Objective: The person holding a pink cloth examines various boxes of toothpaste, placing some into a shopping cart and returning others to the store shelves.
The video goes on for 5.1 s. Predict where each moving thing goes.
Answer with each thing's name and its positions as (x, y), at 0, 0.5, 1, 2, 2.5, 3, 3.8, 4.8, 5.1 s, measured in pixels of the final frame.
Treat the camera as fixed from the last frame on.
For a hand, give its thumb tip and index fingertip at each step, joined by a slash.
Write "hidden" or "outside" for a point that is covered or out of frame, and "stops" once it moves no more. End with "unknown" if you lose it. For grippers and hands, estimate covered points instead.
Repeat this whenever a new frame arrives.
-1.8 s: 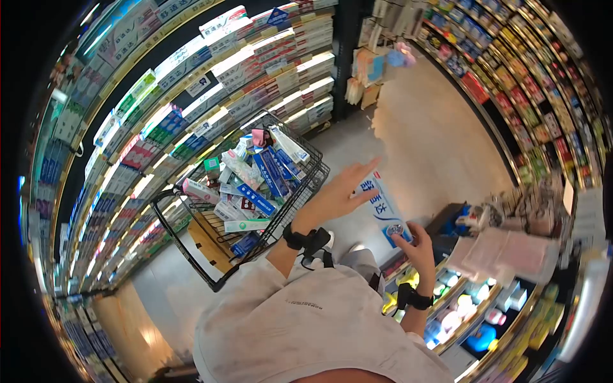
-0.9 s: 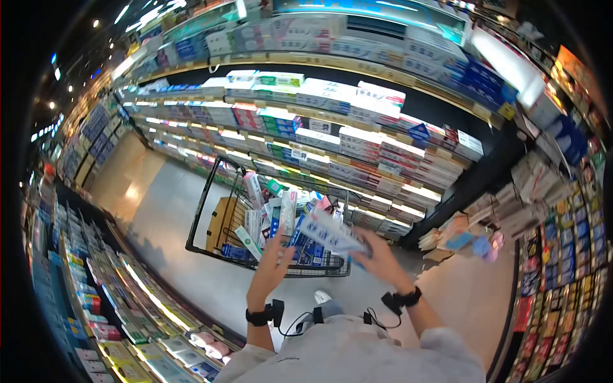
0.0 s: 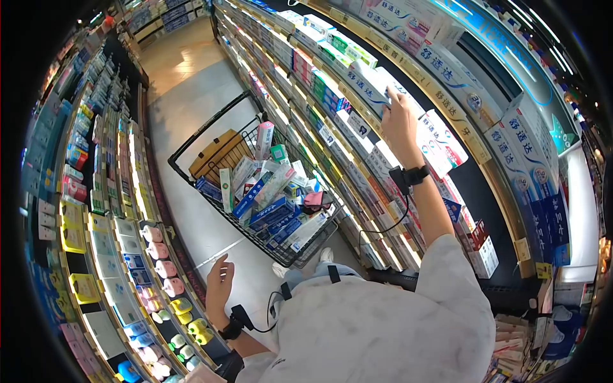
white and light blue Sensodyne toothpaste box: (371, 86) (389, 79) (388, 80) (388, 80) (394, 88) stops
dark blue Yunnan Baiyao toothpaste box: (271, 212) (271, 212) (271, 212) (271, 212) (271, 212) (273, 213) (294, 239) (158, 290) (128, 276)
left hand: (231, 265)/(226, 255) (221, 267)/(215, 258) (213, 272)/(209, 263) (215, 266)/(209, 258) (213, 271)/(207, 263) (207, 299)/(203, 295) (241, 252)/(239, 238) (132, 292)/(146, 288) (106, 278)/(115, 266)
right hand: (385, 107)/(390, 90) (399, 92)/(407, 77) (399, 91)/(404, 78) (398, 90)/(404, 75) (305, 163)/(305, 153) (288, 218)/(294, 199) (302, 245)/(312, 230) (196, 308)/(195, 283) (145, 292)/(141, 270)

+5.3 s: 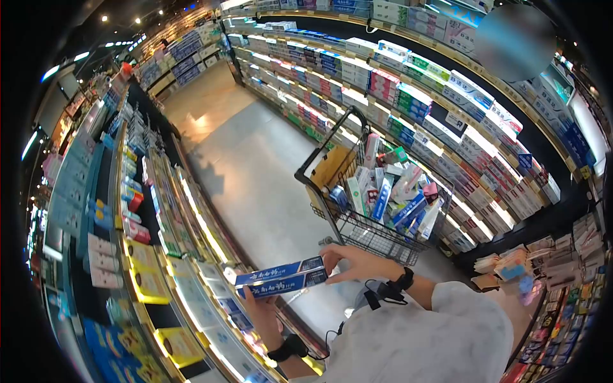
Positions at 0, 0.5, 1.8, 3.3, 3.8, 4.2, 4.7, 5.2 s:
dark blue Yunnan Baiyao toothpaste box: (282, 278) (219, 183) (288, 45) (313, 29) stops
left hand: (240, 287)/(249, 275) (198, 194)/(193, 194) (272, 51)/(273, 45) (299, 29)/(304, 25) stops
right hand: (329, 283)/(319, 257) (247, 175)/(245, 162) (297, 52)/(306, 48) (317, 31)/(324, 29) stops

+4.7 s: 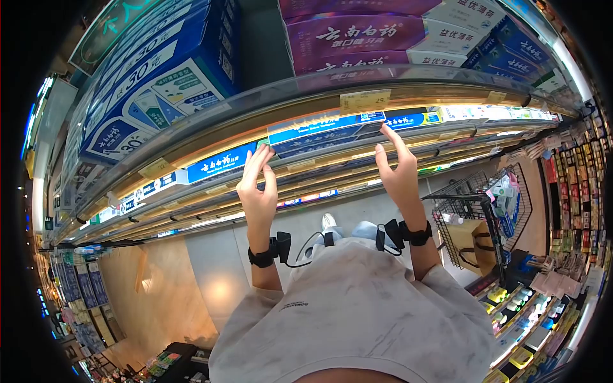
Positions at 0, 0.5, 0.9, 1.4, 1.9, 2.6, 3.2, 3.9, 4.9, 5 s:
red and white toothpaste box: hidden hidden hidden (507, 231) (507, 231) (488, 213) (473, 200) (509, 201) (533, 288) (534, 296)
left hand: (266, 166)/(271, 149) (269, 168)/(268, 147) (360, 191)/(352, 173) (505, 224)/(507, 219) (511, 222)/(513, 218) (473, 223)/(470, 218) (480, 224)/(476, 217) (478, 213)/(474, 205) (531, 298)/(538, 283) (533, 307)/(539, 292)
right hand: (380, 147)/(385, 127) (388, 156)/(394, 131) (470, 219)/(477, 206) (519, 261)/(521, 256) (537, 228)/(534, 224) (479, 207)/(480, 203) (476, 202)/(476, 202) (508, 205)/(510, 198) (540, 295)/(540, 287) (537, 301)/(539, 294)

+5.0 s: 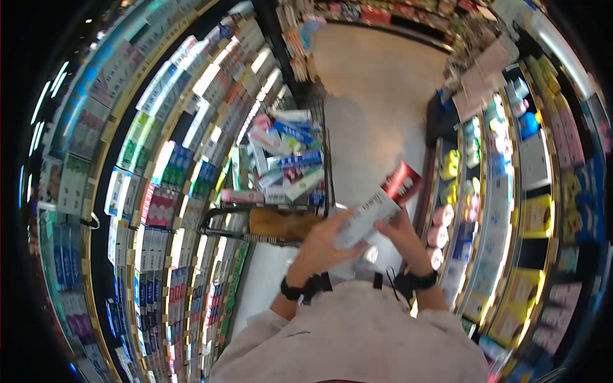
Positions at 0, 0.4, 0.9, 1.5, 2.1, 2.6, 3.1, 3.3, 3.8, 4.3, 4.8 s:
red and white toothpaste box: (377, 206) (431, 169) (400, 76) (367, 18) outside outside outside (233, 1) stops
left hand: (363, 247)/(352, 209) (430, 174)/(412, 138) (385, 64)/(374, 68) (355, 15)/(346, 17) outside outside (230, 6)/(221, 5) (228, 8)/(220, 11) (229, 7)/(224, 12) stops
right hand: (374, 219)/(380, 193) (435, 176)/(435, 162) (428, 71)/(423, 70) (382, 10)/(377, 15) outside outside outside stops

